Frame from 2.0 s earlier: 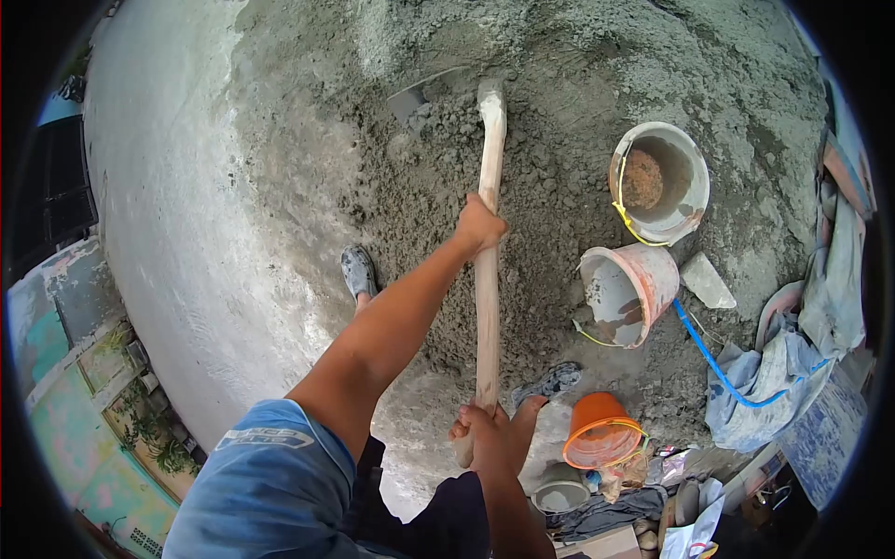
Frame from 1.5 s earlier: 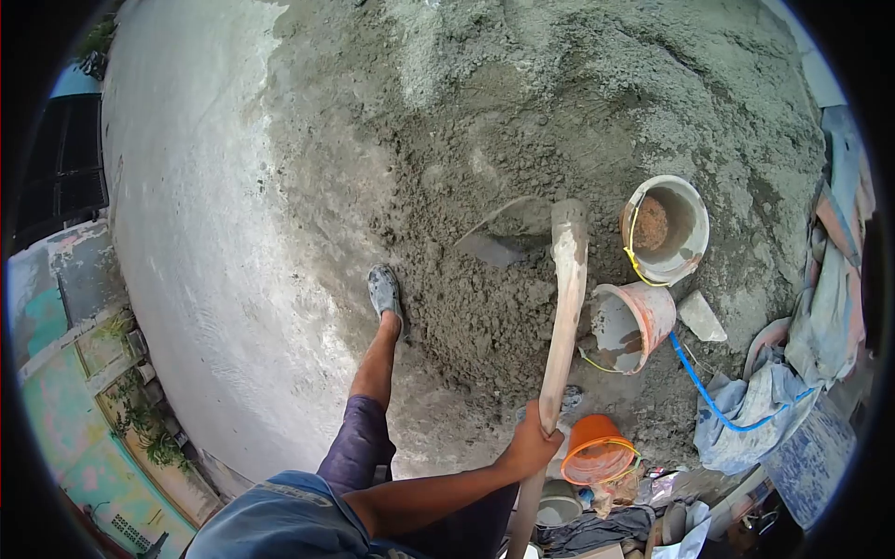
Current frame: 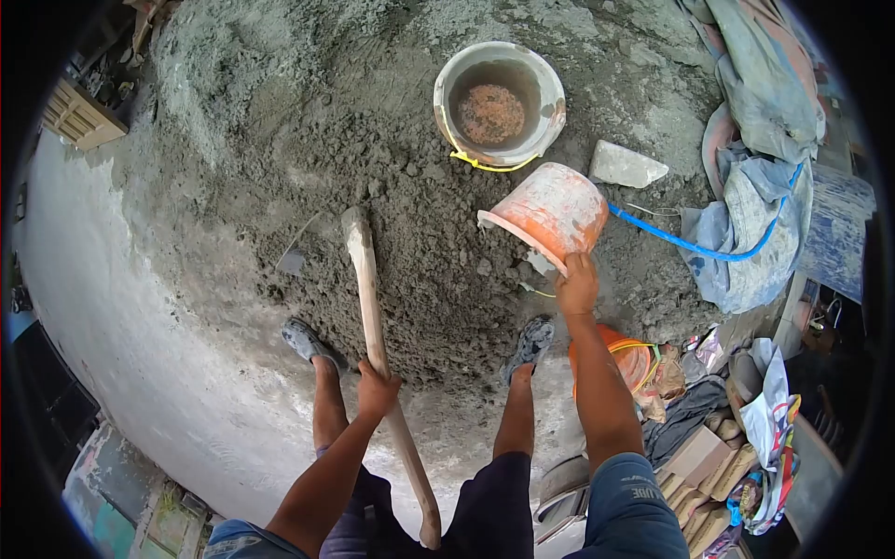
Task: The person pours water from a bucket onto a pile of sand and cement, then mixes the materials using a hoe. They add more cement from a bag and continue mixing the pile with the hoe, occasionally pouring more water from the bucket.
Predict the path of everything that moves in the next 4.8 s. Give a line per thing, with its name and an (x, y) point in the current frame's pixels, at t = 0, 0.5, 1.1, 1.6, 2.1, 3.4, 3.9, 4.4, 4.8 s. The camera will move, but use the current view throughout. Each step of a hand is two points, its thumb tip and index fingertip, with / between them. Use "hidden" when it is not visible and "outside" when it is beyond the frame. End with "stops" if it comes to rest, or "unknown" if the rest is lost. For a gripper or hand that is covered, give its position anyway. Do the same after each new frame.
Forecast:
wooden-handled hoe: (375, 342) (379, 345) (312, 345) (227, 322) (232, 302) (416, 232) (447, 335) (466, 245) (427, 341)
faded orange cement-crusted bucket: (548, 219) (702, 139) outside (328, 70) stops
cement-crusted bucket with yellow handle: (499, 106) (499, 106) (499, 106) (499, 106) (487, 77) hidden outside stops
left hand: (394, 376)/(370, 364) (398, 377)/(374, 366) (352, 453)/(342, 422) (204, 502)/(179, 462) (179, 479)/(155, 437) (354, 375)/(345, 367) (343, 529)/(332, 516) (393, 388)/(383, 377) (339, 511)/(328, 502)
right hand: (563, 269)/(568, 265) (716, 249)/(715, 273) (466, 4)/(463, 16) (544, 140)/(566, 167) (511, 92)/(523, 94) (449, 156)/(449, 161) (429, 331)/(436, 332) (501, 171)/(501, 176) (438, 294)/(441, 298)

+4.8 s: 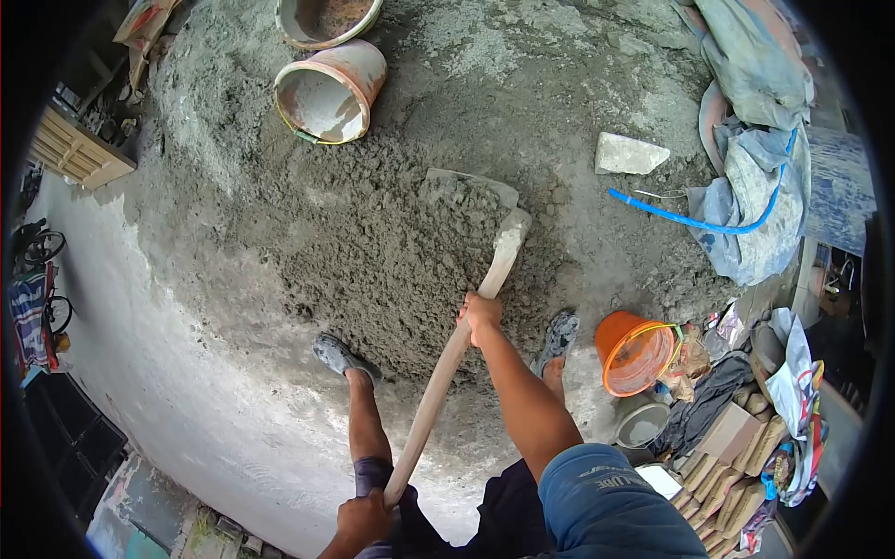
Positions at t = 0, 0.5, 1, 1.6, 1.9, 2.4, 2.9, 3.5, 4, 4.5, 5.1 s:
wooden-handled hoe: (461, 340) (527, 271) (465, 354) (526, 286) (472, 358) (487, 383) (506, 357) (483, 401) (492, 387) (484, 332) (549, 200)
left hand: (388, 514)/(376, 506) (425, 416)/(419, 412) (378, 526)/(366, 518) (420, 398)/(418, 389) (375, 486)/(367, 477) (326, 506)/(324, 506) (405, 444)/(401, 434) (340, 546)/(336, 532) (462, 557)/(439, 535) (310, 484)/(303, 467) (539, 348)/(563, 304)
right hand: (466, 295)/(470, 299) (551, 218)/(552, 225) (482, 312)/(483, 318) (571, 237)/(569, 244) (508, 312)/(504, 319) (509, 373)/(514, 373) (557, 316)/(556, 321) (522, 388)/(543, 381) (519, 337)/(540, 338) (533, 343)/(543, 351) (696, 371)/(706, 381)

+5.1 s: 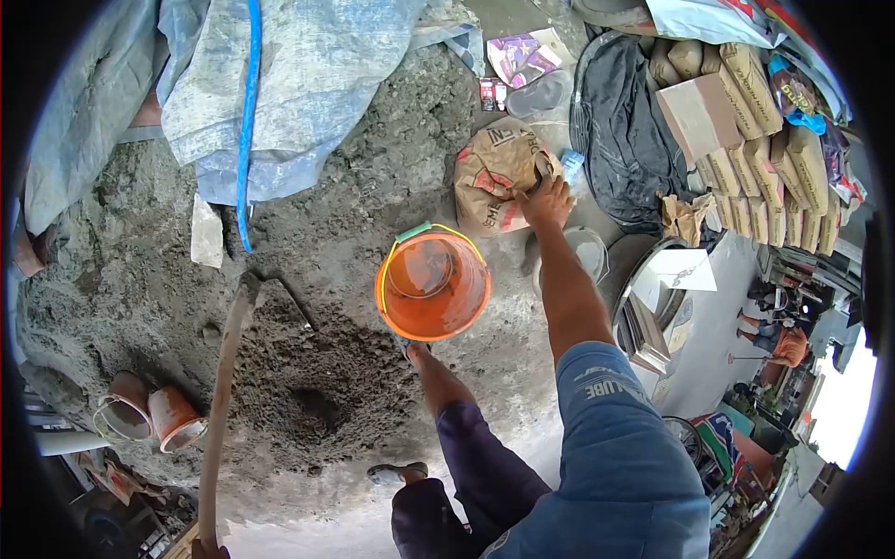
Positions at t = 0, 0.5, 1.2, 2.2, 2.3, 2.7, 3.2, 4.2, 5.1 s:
wooden-handled hoe: (224, 377) (215, 371) (212, 381) (198, 428) stops
brown paper cement bag: (506, 175) (510, 174) (508, 172) (529, 217) (528, 274) (417, 542) (370, 534) (365, 500) (351, 467)
left hand: (221, 558)/(215, 542) (193, 529)/(175, 519) (188, 533)/(180, 527) (180, 542)/(157, 537) outside outside/(359, 537) (377, 535)/(388, 517) (392, 503)/(395, 488) (380, 487)/(377, 475)
right hand: (517, 194)/(551, 176) (531, 211)/(539, 198) (507, 222)/(528, 217) (617, 246)/(604, 221) (640, 320)/(617, 299) outside outside (339, 556)/(331, 554) (364, 524)/(344, 504)

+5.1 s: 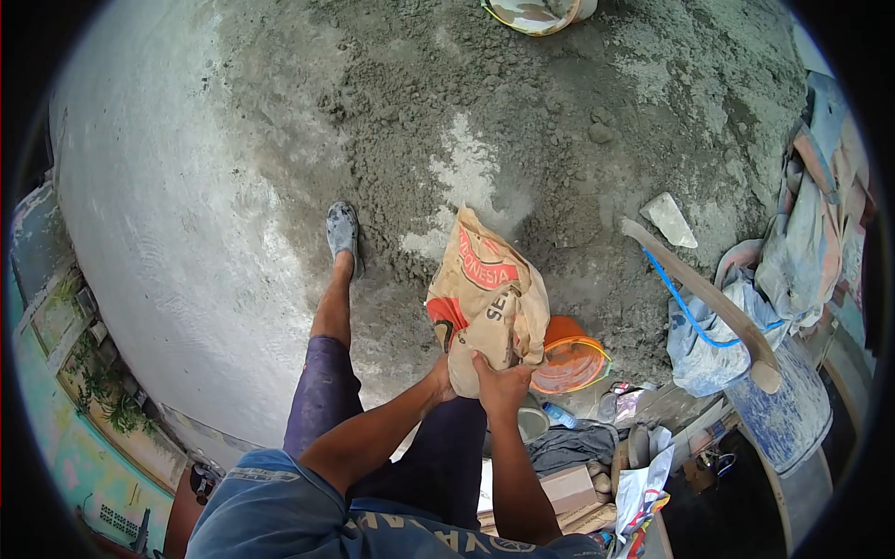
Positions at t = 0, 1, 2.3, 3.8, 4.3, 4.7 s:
brown paper cement bag: (488, 300) (499, 331) (491, 342) (515, 381) (530, 341) (525, 347)
left hand: (468, 342)/(488, 343) (444, 272)/(473, 286) (444, 285)/(466, 295) (522, 348)/(506, 351) (507, 324)/(499, 324) (497, 321)/(492, 324)
right hand: (473, 356)/(523, 344) (513, 393)/(538, 374) (502, 406)/(526, 384) (491, 439)/(501, 439) (503, 392)/(508, 392) (521, 394)/(516, 381)

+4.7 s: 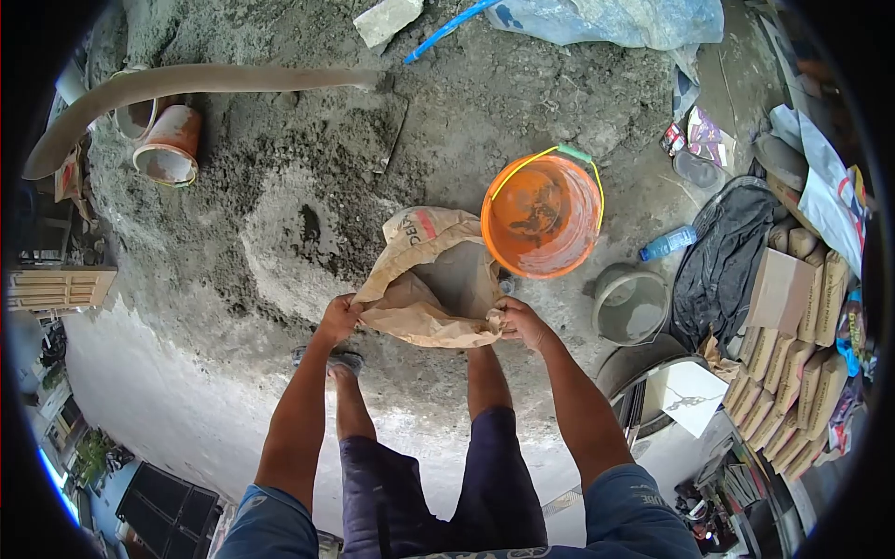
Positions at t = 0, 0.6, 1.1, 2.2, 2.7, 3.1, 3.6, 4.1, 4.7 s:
brown paper cement bag: (431, 279) (412, 279) (413, 287) (409, 367) (528, 137) outside outside stops
left hand: (360, 304)/(368, 307) (371, 299)/(362, 283) (400, 319)/(389, 305) (241, 552)/(209, 533) unknown
right hand: (497, 318)/(491, 307) (445, 306)/(452, 296) (439, 332)/(445, 310) (376, 436)/(379, 429) unknown

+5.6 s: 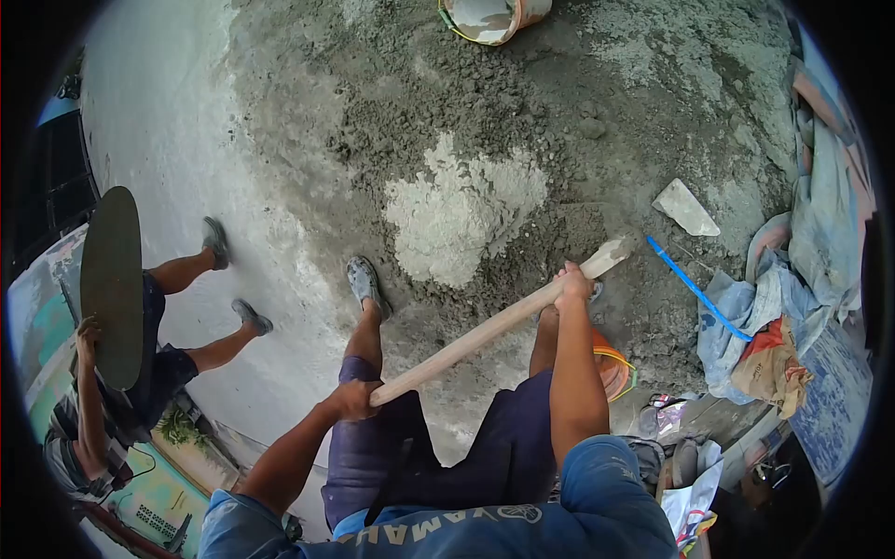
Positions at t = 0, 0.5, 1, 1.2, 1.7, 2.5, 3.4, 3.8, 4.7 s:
wooden-handled hoe: (501, 324) (489, 309) (519, 259) (484, 315) (493, 299) (463, 296) (537, 209) (471, 282) (552, 298)
left hand: (378, 412)/(380, 396) (418, 453)/(414, 447) (445, 426)/(443, 417) (431, 470)/(431, 464) (413, 457)/(403, 440) (366, 463)/(361, 443) (447, 349)/(437, 323) (389, 443)/(379, 421) (441, 447)/(437, 414)
right hand: (569, 261)/(575, 265) (497, 249)/(515, 247) (508, 186)/(526, 183) (480, 259)/(501, 253) (511, 213)/(512, 217) (484, 221)/(484, 224) (534, 118)/(554, 117) (481, 211)/(509, 205) (568, 216)/(570, 221)

